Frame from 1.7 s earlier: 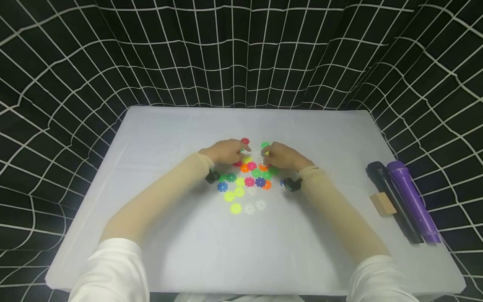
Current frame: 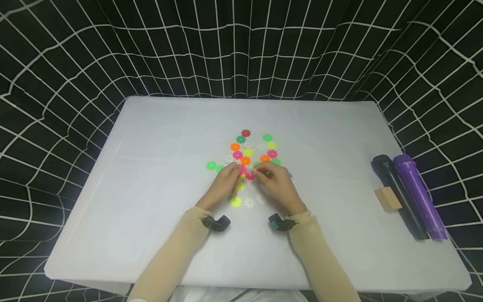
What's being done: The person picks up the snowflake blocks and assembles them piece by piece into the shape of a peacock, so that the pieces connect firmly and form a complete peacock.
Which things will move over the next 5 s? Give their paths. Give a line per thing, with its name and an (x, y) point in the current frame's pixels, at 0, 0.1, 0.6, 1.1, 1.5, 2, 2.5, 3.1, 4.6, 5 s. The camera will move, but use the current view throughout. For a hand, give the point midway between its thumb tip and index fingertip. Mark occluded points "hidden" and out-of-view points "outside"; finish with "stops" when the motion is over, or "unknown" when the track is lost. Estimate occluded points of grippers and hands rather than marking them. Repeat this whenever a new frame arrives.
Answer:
dark blue snowflake block: (261, 176) (261, 176) (261, 176) (261, 176) (261, 176) (260, 175) (252, 172) (252, 172) (246, 165) (247, 161)
right hand: (257, 173) (258, 174) (255, 177) (251, 178) (269, 169) (265, 176) (259, 175) (258, 175) (255, 179) (260, 183)

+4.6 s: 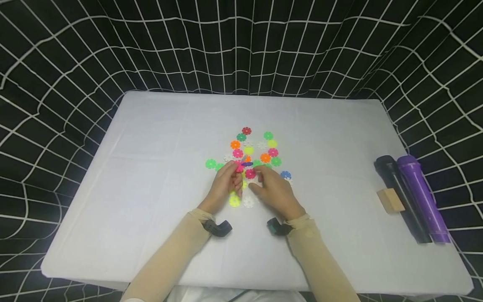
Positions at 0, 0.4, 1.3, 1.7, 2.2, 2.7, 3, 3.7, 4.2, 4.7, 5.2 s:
white snowflake block: hidden hidden (248, 160) (248, 163) (241, 159) stops
white snowflake block: hidden (253, 183) (253, 172) (252, 173) (250, 166) (249, 164) (248, 162) (252, 166) stops
left hand: (242, 169) (243, 169) (248, 173) (248, 177) (247, 174) (245, 171) (245, 172) (250, 176) stops
right hand: (256, 179) (261, 183) (257, 174) (255, 174) (259, 173) (258, 182) (259, 181) (257, 174) (256, 175) (267, 172) (273, 170)

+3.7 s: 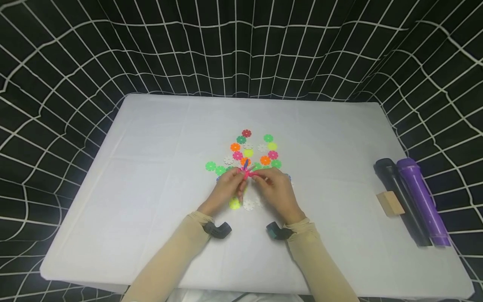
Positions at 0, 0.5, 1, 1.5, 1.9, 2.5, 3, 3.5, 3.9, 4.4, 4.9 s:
green snowflake block: hidden hidden hidden (267, 170) (268, 174) (252, 178) stops
right hand: (257, 176) (256, 177) (267, 174) (273, 172) (272, 174) (257, 183) (255, 180) stops

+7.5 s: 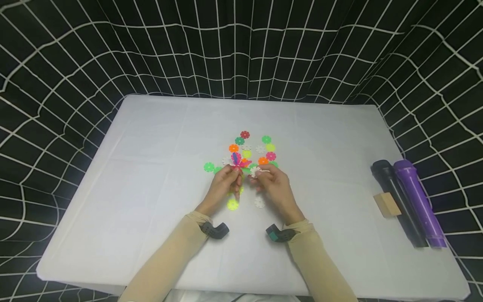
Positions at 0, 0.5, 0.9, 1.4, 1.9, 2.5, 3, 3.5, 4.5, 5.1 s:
pink snowflake block: (239, 166) (239, 168) (234, 165) (236, 166) (240, 170) (241, 170) (241, 170) (242, 170) (243, 171) (247, 175)
dark blue snowflake block: (235, 159) (237, 159) (231, 157) (235, 159) (240, 161) (240, 162) (241, 162) (242, 163) (243, 163) (247, 168)
pink snowflake block: (246, 163) (246, 164) (245, 165) (244, 165) (249, 171) (250, 172) (250, 171) (249, 172) (250, 174) (253, 179)
green snowflake block: (246, 170) (246, 172) (240, 172) (242, 174) (246, 178) (247, 178) (246, 178) (246, 179) (246, 180) (248, 184)
white snowflake block: (255, 173) (254, 172) (247, 174) (248, 178) (251, 183) (252, 183) (251, 183) (251, 185) (250, 186) (251, 193)
white snowflake block: (260, 202) (260, 202) (260, 202) (262, 190) (261, 171) (259, 173) (258, 172) (256, 173) (259, 175) (261, 183)
right hand: (261, 172) (258, 173) (254, 181) (264, 193) (268, 169) (266, 170) (266, 170) (264, 171) (278, 165) (274, 166)

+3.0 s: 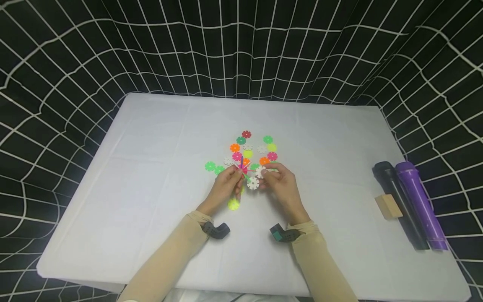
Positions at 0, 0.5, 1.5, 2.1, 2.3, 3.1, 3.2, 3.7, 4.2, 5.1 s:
pink snowflake block: (242, 169) (243, 170) (244, 171) (248, 175) (249, 176) (249, 177) (248, 177) (247, 175) (244, 174) (247, 178)
dark blue snowflake block: (242, 162) (243, 163) (245, 163) (249, 168) (250, 169) (250, 171) (250, 171) (249, 168) (248, 168) (255, 177)
white snowflake block: hidden hidden hidden (255, 172) (256, 174) (256, 176) (256, 176) (255, 174) (252, 174) (254, 184)
pink snowflake block: (251, 171) (251, 172) (252, 174) (254, 179) (256, 180) (255, 183) (254, 182) (252, 180) (250, 181) (248, 186)
green snowflake block: (248, 178) (248, 179) (248, 180) (250, 184) (251, 186) (250, 188) (249, 187) (247, 184) (244, 184) (241, 187)
white snowflake block: (253, 183) (252, 185) (252, 186) (252, 193) (253, 194) (252, 196) (251, 196) (247, 193) (244, 193) (237, 196)
white snowflake block: (260, 172) (257, 173) (261, 176) (263, 183) (264, 185) (263, 187) (262, 187) (261, 185) (257, 187) (251, 197)
green snowflake block: hidden hidden (274, 166) (266, 170) (265, 171) (265, 173) (264, 173) (262, 172) (259, 173) (261, 188)
orange snowflake block: hidden hidden hidden (280, 187) (280, 187) hidden hidden hidden (284, 184) (264, 173)
left hand: (247, 176) (248, 177) (248, 178) (250, 182) (252, 184) (251, 185) (251, 185) (248, 181) (247, 179) (251, 181)
right hand: (268, 170) (265, 171) (280, 166) (276, 166) (273, 167) (271, 169) (270, 170) (273, 168) (287, 182) (271, 170)

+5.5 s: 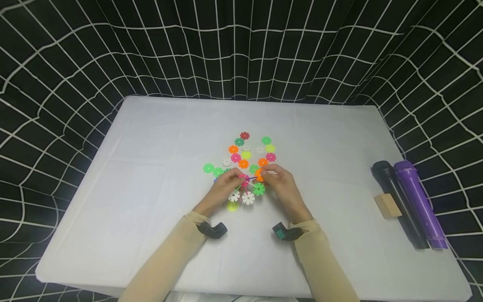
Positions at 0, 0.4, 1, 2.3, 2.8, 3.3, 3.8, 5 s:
white snowflake block: hidden hidden (243, 167) (253, 184) (252, 178) (250, 175) stops
dark blue snowflake block: (252, 179) (250, 178) (245, 175) (253, 191) (253, 186) (251, 183) stops
white snowflake block: (251, 185) (250, 184) (245, 182) (250, 196) (249, 191) (248, 188) stops
white snowflake block: (248, 198) (246, 197) (240, 194) (239, 207) (239, 202) stops
green snowflake block: (258, 189) (257, 189) (252, 186) (253, 205) (253, 200) (253, 196) stops
orange snowflake block: (260, 175) (258, 175) (254, 173) (262, 194) (260, 189) (258, 186) stops
white snowflake block: hidden hidden (292, 183) (259, 178) (259, 173) (256, 173) (259, 168) (255, 168)
right hand: (266, 172) (265, 173) (293, 182) (261, 171) (263, 166) (259, 170) stops

